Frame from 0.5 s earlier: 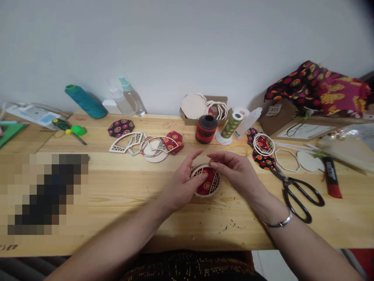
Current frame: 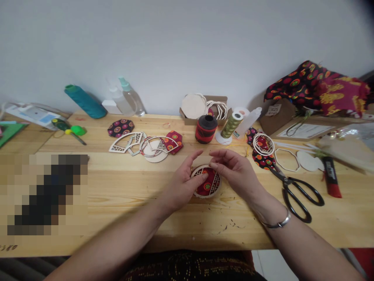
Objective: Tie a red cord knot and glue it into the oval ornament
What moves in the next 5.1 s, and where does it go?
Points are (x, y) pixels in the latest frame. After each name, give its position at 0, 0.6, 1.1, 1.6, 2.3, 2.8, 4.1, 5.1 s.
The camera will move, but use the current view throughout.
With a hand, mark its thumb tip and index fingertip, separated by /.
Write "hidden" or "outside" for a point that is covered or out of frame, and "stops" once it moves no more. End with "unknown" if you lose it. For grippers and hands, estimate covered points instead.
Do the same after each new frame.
round wooden lattice ornament with red fabric: (205, 181) (205, 181) (205, 181) (205, 181) (206, 184) (209, 186) (202, 177) (200, 174)
translucent white glue bottle: (248, 123) (248, 123) (248, 123) (248, 123) (248, 123) (248, 123) (252, 121) (257, 163)
left hand: (209, 174)/(203, 151) (208, 174)/(202, 151) (208, 173)/(201, 150) (209, 175)/(202, 152) (210, 177)/(205, 151) (213, 180)/(209, 153) (205, 169)/(195, 148) (203, 165)/(194, 147)
right hand: (211, 164)/(210, 156) (210, 164)/(211, 162) (211, 161)/(210, 163) (209, 165)/(210, 165) (211, 166)/(210, 158) (213, 167)/(212, 159) (244, 124)/(245, 125) (254, 205)/(250, 133)

